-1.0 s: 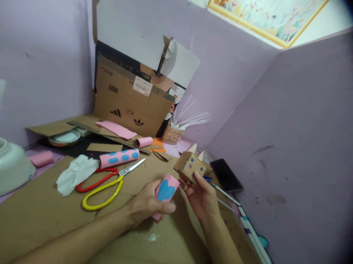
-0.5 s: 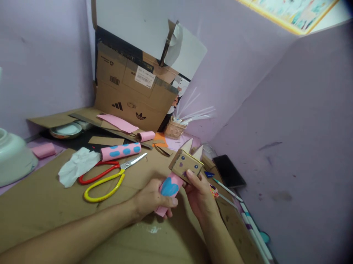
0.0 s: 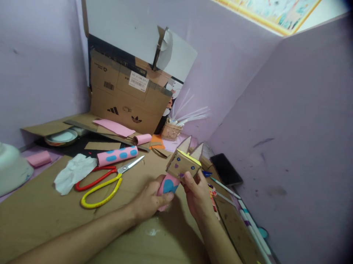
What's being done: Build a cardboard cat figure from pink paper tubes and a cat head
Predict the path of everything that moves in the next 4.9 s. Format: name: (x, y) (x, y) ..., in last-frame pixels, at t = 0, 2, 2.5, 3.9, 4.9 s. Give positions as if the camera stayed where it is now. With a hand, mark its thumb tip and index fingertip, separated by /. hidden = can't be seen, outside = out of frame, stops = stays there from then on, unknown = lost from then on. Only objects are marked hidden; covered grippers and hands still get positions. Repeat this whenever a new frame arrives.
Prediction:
pink tube with blue heart: (168, 189) (165, 202) (165, 204) (172, 191) (162, 178)
cardboard cat head: (184, 164) (203, 189) (176, 191) (197, 163) (183, 157)
left hand: (175, 194)/(175, 185) (169, 211)/(175, 201) (167, 219)/(168, 211) (184, 194)/(176, 195) (170, 190)/(169, 177)
right hand: (185, 172)/(187, 158) (178, 197)/(182, 170) (175, 203)/(179, 186) (186, 168)/(184, 158) (180, 168)/(180, 164)

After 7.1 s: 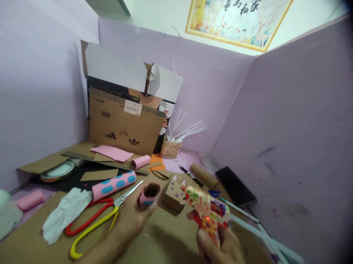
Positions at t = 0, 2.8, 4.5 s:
pink tube with blue heart: (148, 196) (177, 217) (179, 214)
scissors with red and yellow handles: (108, 211) (138, 227) hidden
colorful patterned glue gun: (207, 208) (216, 215) (216, 215)
left hand: (160, 201)/(157, 191) (126, 223)/(148, 204) unknown
right hand: (202, 220)/(196, 214) (173, 237)/(165, 221) (177, 232)/(166, 210)

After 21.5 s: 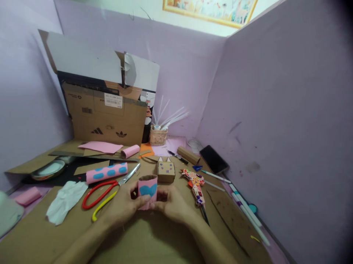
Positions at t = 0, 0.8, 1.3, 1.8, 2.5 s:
colorful patterned glue gun: (194, 183) (193, 182) (193, 182) (200, 165) (185, 180)
left hand: (151, 195)/(152, 185) (148, 197)/(153, 182) (148, 201)/(147, 193) (149, 204)/(155, 188) (158, 208)/(156, 200)
right hand: (149, 206)/(146, 200) (157, 161)/(170, 162) (191, 184)/(199, 190) (191, 177)/(194, 175) (163, 201)/(164, 189)

